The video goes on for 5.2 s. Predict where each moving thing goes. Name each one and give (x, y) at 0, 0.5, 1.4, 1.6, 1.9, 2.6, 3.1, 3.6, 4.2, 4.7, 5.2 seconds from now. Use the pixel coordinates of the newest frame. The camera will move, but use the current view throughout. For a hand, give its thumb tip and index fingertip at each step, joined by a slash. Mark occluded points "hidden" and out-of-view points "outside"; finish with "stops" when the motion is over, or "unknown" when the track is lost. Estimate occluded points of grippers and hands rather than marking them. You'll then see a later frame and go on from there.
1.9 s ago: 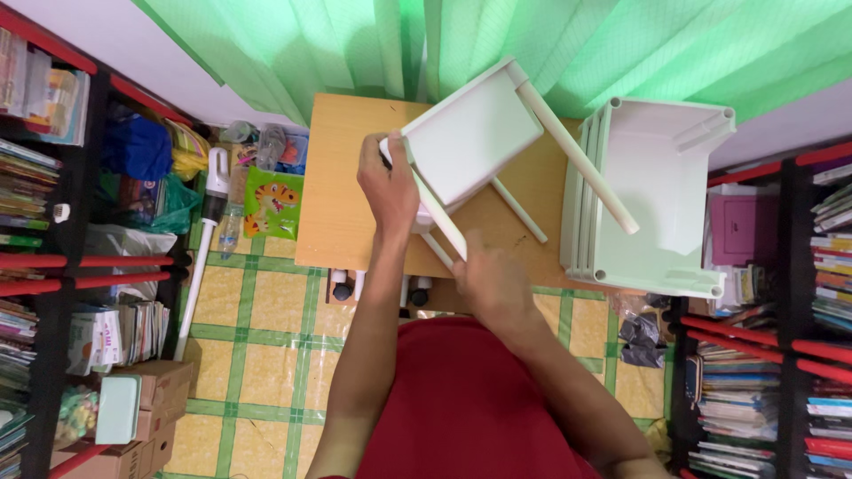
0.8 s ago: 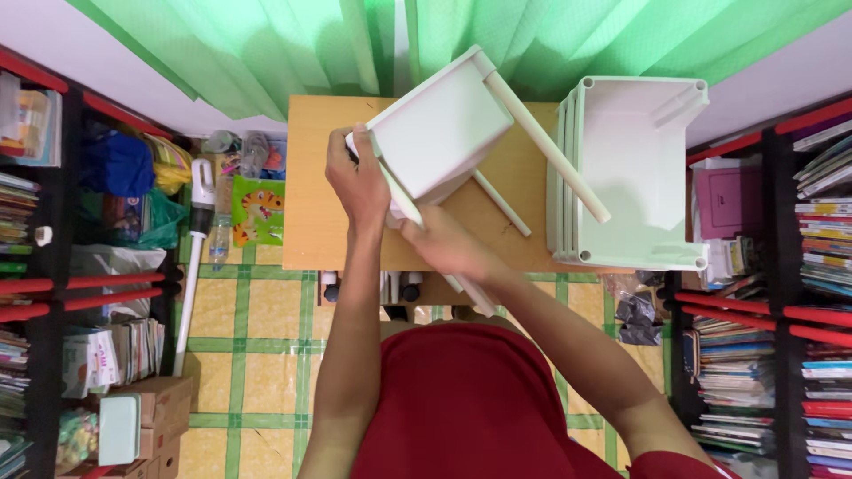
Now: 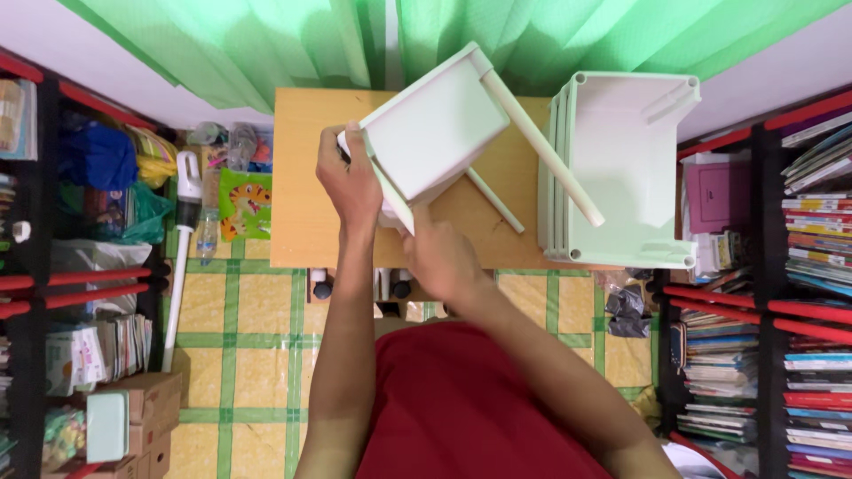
left hand: (351, 124)/(357, 134) (349, 125)/(357, 136) (349, 124)/(358, 136) (349, 125)/(358, 135) (352, 126)/(360, 136) (353, 129)/(361, 136) (355, 128)/(360, 135) (373, 134)/(360, 133) (377, 136)/(363, 131) (374, 137)/(360, 132) (365, 130)/(351, 125)
right hand: (402, 230)/(411, 214) (408, 238)/(425, 247) (425, 250)/(426, 267) (430, 259)/(448, 283) (427, 262)/(445, 269) (431, 260)/(445, 268) (434, 253)/(444, 282) (432, 262)/(447, 276) (422, 259)/(439, 269) (399, 198)/(400, 220) (410, 245)/(422, 262)

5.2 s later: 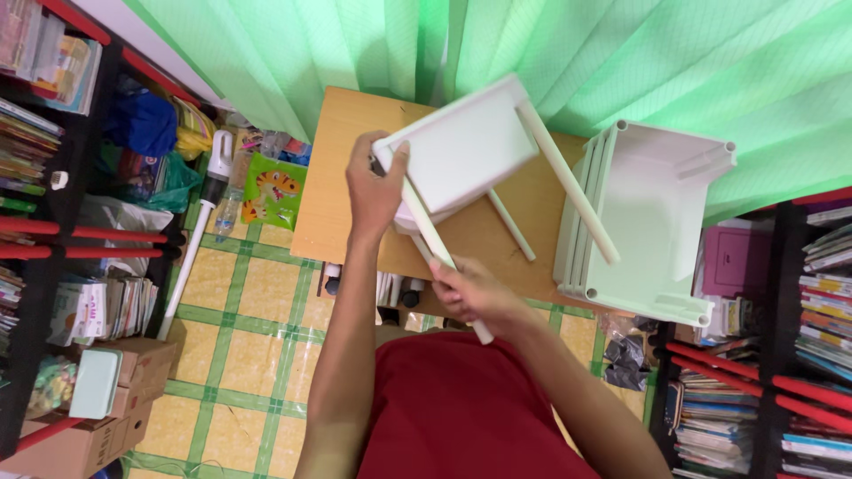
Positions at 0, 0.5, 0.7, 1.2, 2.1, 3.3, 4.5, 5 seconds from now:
white plastic rack tray with legs: (465, 149) (459, 143) (458, 139) (450, 137) (444, 136) (446, 145) (443, 152) (439, 155)
left hand: (405, 145)/(392, 138) (401, 143)/(388, 137) (397, 144)/(383, 137) (386, 146)/(372, 139) (384, 144)/(373, 137) (383, 148)/(375, 143) stops
right hand: (429, 261)/(436, 279) (447, 267)/(448, 289) (437, 269)/(454, 283) (443, 265)/(452, 289) (451, 258)/(451, 285) (445, 274)/(444, 301) (449, 277)/(436, 303) (440, 283)/(437, 303)

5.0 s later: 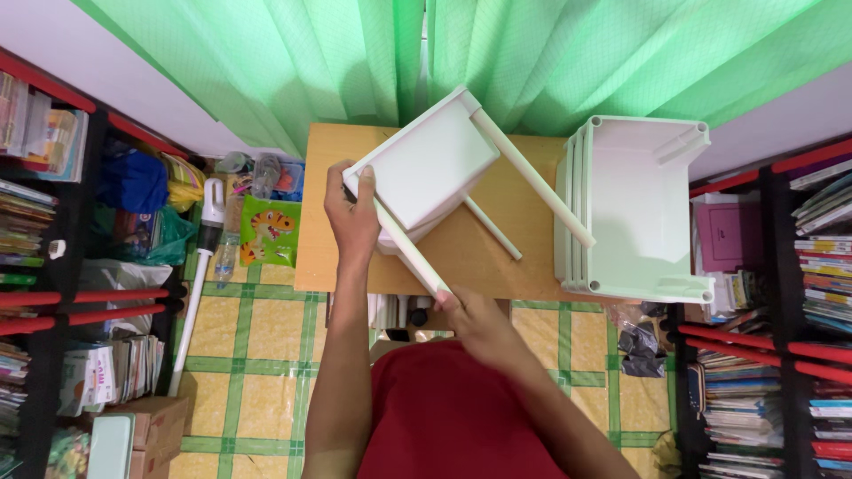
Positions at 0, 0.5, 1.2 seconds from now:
white plastic rack tray with legs: (426, 168) (412, 173) (340, 176)
white plastic tube leg: (427, 274) (415, 282) (386, 309)
left hand: (366, 171)/(360, 168) (351, 190)/(341, 183) (283, 240)/(268, 237)
right hand: (443, 292)/(442, 314) (435, 307)/(434, 322) (419, 331)/(421, 347)

